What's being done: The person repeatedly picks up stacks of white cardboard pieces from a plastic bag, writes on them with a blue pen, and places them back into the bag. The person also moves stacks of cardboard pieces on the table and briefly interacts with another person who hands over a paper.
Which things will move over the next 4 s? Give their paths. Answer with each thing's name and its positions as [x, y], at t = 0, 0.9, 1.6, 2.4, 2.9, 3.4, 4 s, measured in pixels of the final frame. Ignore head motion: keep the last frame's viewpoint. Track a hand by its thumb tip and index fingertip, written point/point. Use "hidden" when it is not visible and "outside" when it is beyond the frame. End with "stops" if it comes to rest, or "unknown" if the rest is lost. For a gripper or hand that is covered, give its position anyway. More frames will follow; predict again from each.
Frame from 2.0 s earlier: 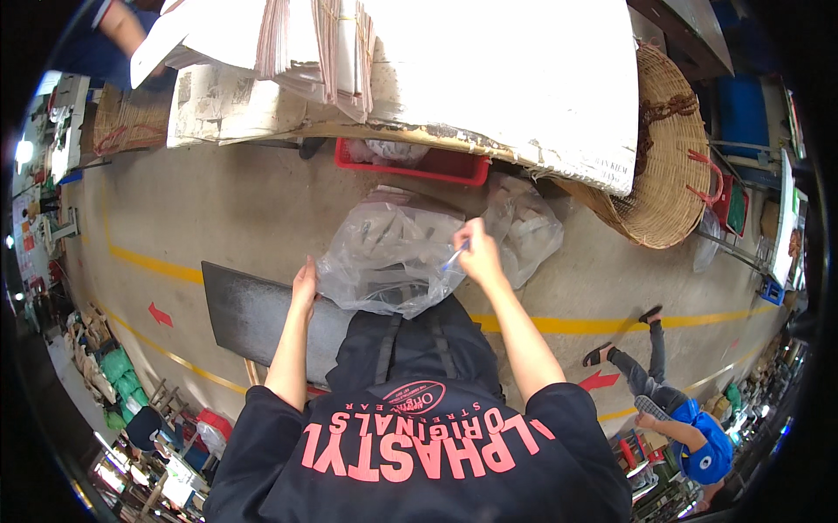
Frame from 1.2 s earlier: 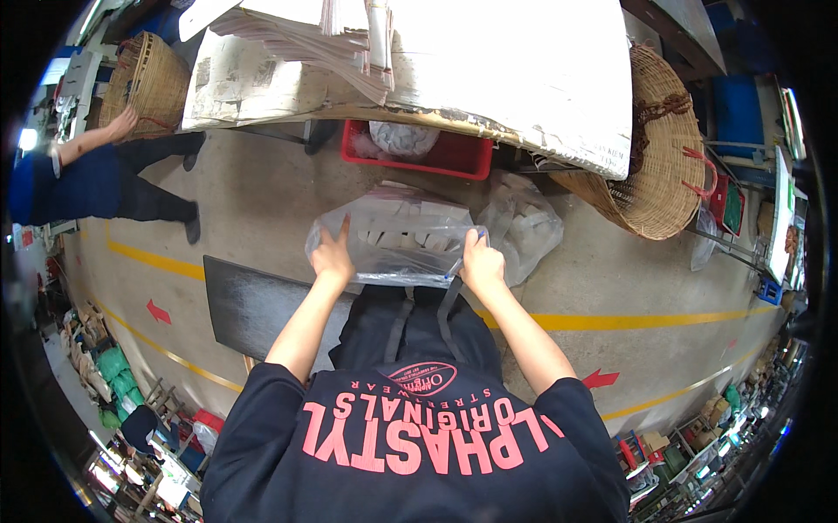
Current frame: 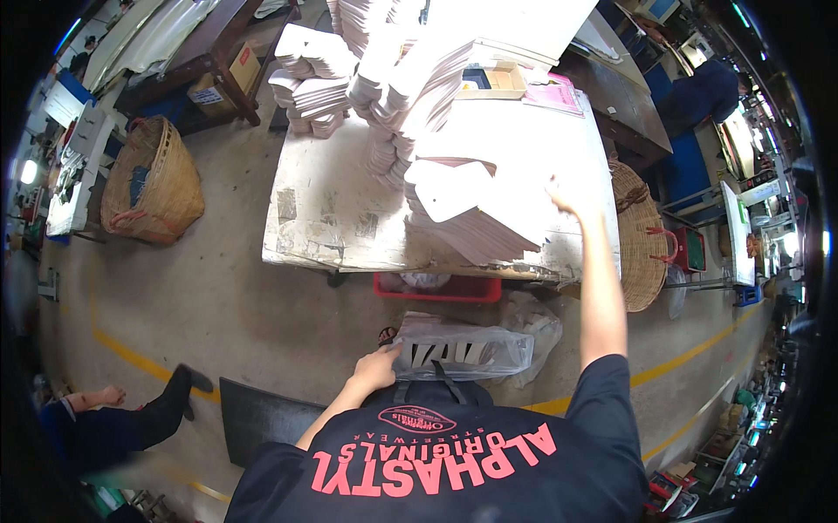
clear plastic bag of cardboard pieces: [461, 350] [462, 346] [465, 316] stops
blue pen: [537, 245] [523, 208] [523, 208] [520, 220] [574, 225] [576, 250] [573, 253]
small stack of white cardboard pieces: [422, 81] [412, 93] [551, 270] [530, 256] [525, 248] stops
left hand: [386, 372]/[399, 344] [392, 357]/[406, 339] [456, 312]/[463, 299] [518, 294]/[541, 278] [532, 283]/[543, 256] stops
right hand: [545, 183]/[550, 185] [444, 43]/[448, 24] [562, 245]/[552, 224] [526, 225]/[522, 218] [563, 211]/[555, 220] [559, 228]/[553, 240] [557, 230]/[552, 243]

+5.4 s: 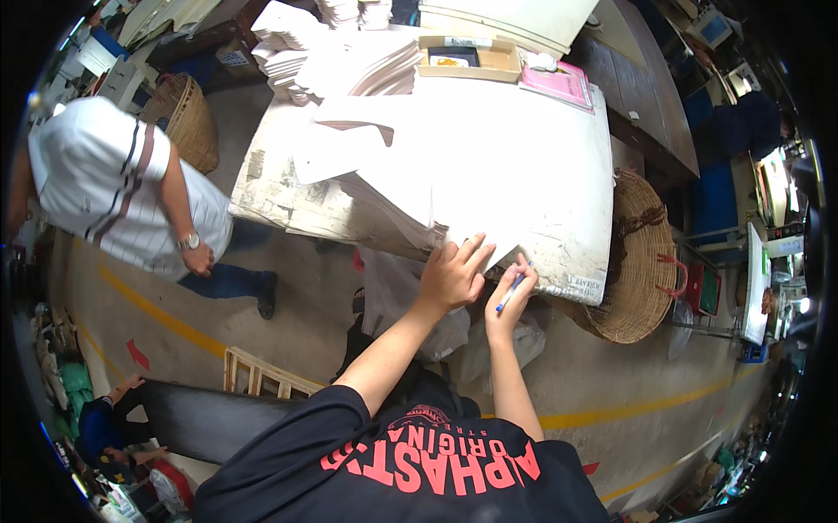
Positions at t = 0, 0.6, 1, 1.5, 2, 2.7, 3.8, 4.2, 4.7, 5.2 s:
blue pen: [511, 290] [509, 254] [548, 239] [347, 234] [353, 243] [355, 233] [414, 224] [438, 216] [500, 213] [447, 192]
small stack of white cardboard pieces: [487, 238] [476, 218] [439, 171] stops
labelled stack of white cardboard pieces: [334, 152] [334, 152] [336, 142] [339, 150] [341, 165] [349, 157] [310, 158] [296, 203] [271, 186] [271, 186]
large stack of white cardboard pieces: [399, 177] [399, 177] [399, 177] [399, 177] [399, 177] [399, 177] [387, 154] [388, 167] [389, 174] [366, 177]
left hand: [474, 271]/[488, 245] [379, 131]/[415, 94] [364, 130]/[364, 94] [333, 138]/[328, 127] [366, 150]/[373, 144] [341, 150]/[341, 142] [278, 139]/[292, 117] [274, 194]/[271, 177] [358, 153]/[359, 129] [360, 184]/[352, 146]
right hand: [509, 266]/[519, 262] [495, 246]/[523, 248] [542, 217]/[561, 222] [317, 220]/[335, 201] [327, 224]/[345, 211] [331, 211]/[352, 202] [389, 199]/[417, 187] [413, 219]/[443, 190] [502, 177]/[505, 163] [467, 150]/[442, 158]

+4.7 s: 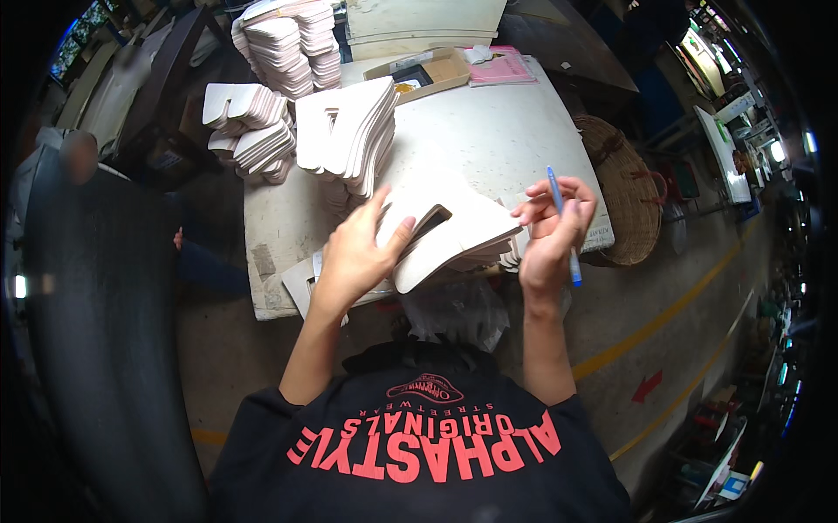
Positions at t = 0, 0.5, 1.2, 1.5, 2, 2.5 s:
blue pen: [564, 225] [510, 222] [518, 240] [513, 241] [519, 242] [545, 262]
large stack of white cardboard pieces: [443, 225] [422, 240] [439, 236] [439, 235] [441, 236] [448, 241]
left hand: [402, 216]/[382, 191] [421, 244]/[392, 211] [434, 255]/[424, 207] [433, 257]/[423, 208] [434, 256]/[424, 208] [431, 251]/[419, 203]
right hand: [552, 194]/[545, 180] [513, 181]/[484, 193] [511, 194]/[501, 219] [498, 193]/[499, 221] [507, 193]/[502, 220] [543, 221]/[518, 229]

